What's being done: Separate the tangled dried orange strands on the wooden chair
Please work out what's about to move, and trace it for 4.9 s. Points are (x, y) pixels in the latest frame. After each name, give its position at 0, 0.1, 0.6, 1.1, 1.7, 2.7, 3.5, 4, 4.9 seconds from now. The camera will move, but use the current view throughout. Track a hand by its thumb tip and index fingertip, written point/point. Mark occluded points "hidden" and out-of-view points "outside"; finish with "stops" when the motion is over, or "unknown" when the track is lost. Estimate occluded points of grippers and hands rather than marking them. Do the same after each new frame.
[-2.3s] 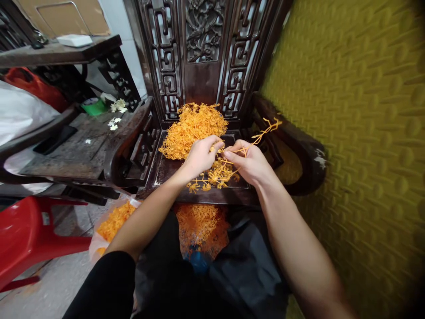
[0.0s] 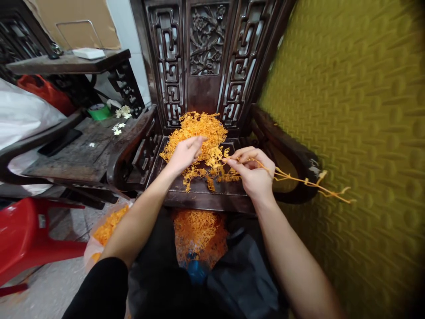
long branched orange sprig: (262, 167) (260, 169) (259, 167) (263, 167) (259, 162) (266, 163) (246, 175) (251, 168) (248, 161)
left hand: (202, 134)/(209, 140) (215, 145)/(218, 144) (224, 153)/(219, 156) (190, 125)/(184, 137) (216, 142)/(216, 155) (220, 142)/(217, 149) (230, 162)/(226, 174) (219, 147)/(220, 158) (218, 144)/(210, 153)
right hand: (228, 159)/(241, 162) (225, 160)/(235, 165) (225, 161)/(239, 161) (228, 164)/(249, 168) (230, 159)/(242, 162) (263, 145)/(273, 155) (304, 186)/(268, 179) (254, 158)/(251, 154) (240, 193)/(236, 188)

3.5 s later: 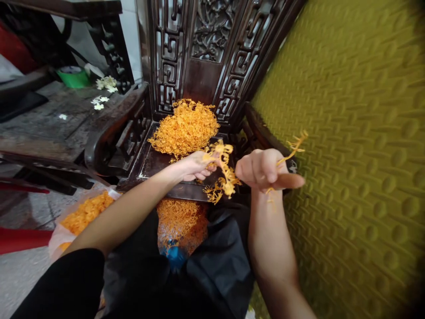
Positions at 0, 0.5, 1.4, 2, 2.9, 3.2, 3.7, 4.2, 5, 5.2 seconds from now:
long branched orange sprig: (240, 168) (246, 162) (245, 155) (224, 137) (213, 149) (210, 155) (213, 163) (214, 165) (218, 159) (226, 166)
left hand: (225, 154)/(220, 166) (215, 138)/(215, 149) (218, 134)/(208, 143) (209, 128)/(204, 139) (203, 123)/(198, 132) (205, 124)/(198, 135) (207, 121)/(206, 137) (210, 148)/(208, 150) (209, 145)/(208, 141) (209, 165)/(217, 145)
right hand: (297, 181)/(261, 173) (256, 152)/(250, 148) (236, 184)/(232, 180) (215, 154)/(208, 154) (200, 166)/(203, 148) (205, 155)/(203, 158) (216, 148)/(209, 154) (214, 149)/(208, 151) (213, 159)/(207, 157) (211, 162)/(205, 160)

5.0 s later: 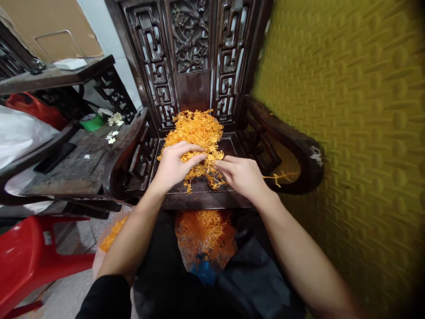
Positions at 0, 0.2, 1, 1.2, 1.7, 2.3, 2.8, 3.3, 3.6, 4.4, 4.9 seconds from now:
long branched orange sprig: (220, 167) (232, 171) (240, 167) (237, 167) (233, 155) (231, 149) (228, 165) (241, 163) (239, 162) (231, 173) (226, 176)
handful of orange florets: (188, 157) (190, 158) (200, 164) (201, 162) (189, 159) (194, 158) (202, 159) (200, 161) (198, 162) (169, 145) (196, 155)
left hand: (206, 156)/(205, 152) (212, 175)/(215, 153) (218, 163)/(209, 173) (217, 162)/(210, 170) (195, 145)/(191, 153) (200, 152)/(193, 151) (225, 160)/(217, 161) (225, 159)/(213, 166) (209, 155)/(205, 167) (176, 127)/(176, 138) (214, 149)/(207, 155)
right hand: (216, 167)/(212, 166) (216, 170)/(210, 169) (217, 161)/(222, 165) (213, 157)/(218, 161) (230, 157)/(229, 164) (230, 154)/(226, 157) (226, 157)/(222, 164) (219, 164)/(222, 166) (226, 156)/(231, 162) (226, 163)/(226, 172) (228, 148)/(222, 159)

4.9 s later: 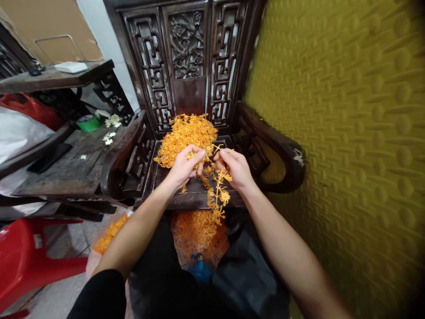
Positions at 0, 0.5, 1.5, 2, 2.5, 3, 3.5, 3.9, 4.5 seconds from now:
long branched orange sprig: (218, 175) (215, 173) (235, 162) (230, 165) (224, 168) (218, 171) (225, 156) (232, 156) (221, 165)
handful of orange florets: (191, 156) (197, 159) (136, 171) (116, 249) hidden hidden hidden hidden hidden
left hand: (207, 150)/(201, 156) (212, 157)/(206, 161) (153, 167)/(143, 158) (133, 238)/(121, 232) (111, 223)/(114, 221) (220, 163)/(210, 144) (206, 153)/(200, 147) (203, 164)/(202, 165) (219, 165)/(216, 169)
right hand: (220, 149)/(216, 159) (213, 152)/(213, 157) (241, 146)/(241, 148) unknown

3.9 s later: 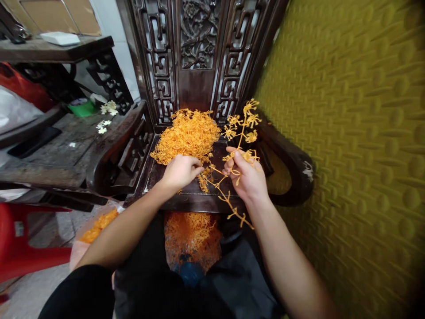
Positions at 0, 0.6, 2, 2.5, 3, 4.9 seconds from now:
long branched orange sprig: (236, 162) (222, 170) (229, 167) (221, 170) (221, 168) (214, 174)
left hand: (202, 166)/(201, 167) (221, 170)/(217, 174) (194, 151)/(197, 145) (206, 149)/(205, 155) (216, 161)/(208, 173) (185, 136)/(183, 147)
right hand: (234, 150)/(228, 148) (223, 153)/(221, 155) (235, 153)/(232, 148) (228, 149)/(223, 152) (235, 145)/(236, 152) (204, 154)/(211, 162)

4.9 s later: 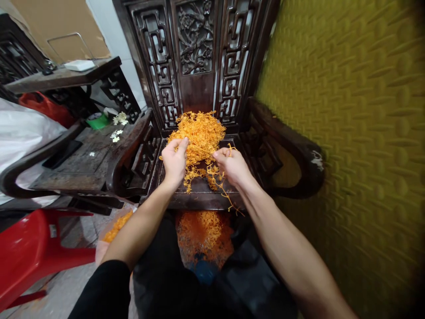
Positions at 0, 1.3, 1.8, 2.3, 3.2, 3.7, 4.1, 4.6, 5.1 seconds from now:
long branched orange sprig: (221, 171) (225, 184) (222, 166) (231, 217) (225, 222) stops
orange sprig with florets: (199, 175) (199, 175) (199, 175) (199, 175) (199, 175) (191, 174) (201, 180) (201, 163) (203, 165)
left hand: (190, 137)/(189, 147) (206, 157)/(208, 155) unknown
right hand: (210, 152)/(217, 159) (210, 168)/(220, 173) (208, 173)/(213, 179) (210, 242)/(200, 217) (219, 193)/(219, 183) (198, 173)/(194, 163) (197, 160)/(195, 162) (221, 159)/(219, 158) (214, 169)/(213, 161)

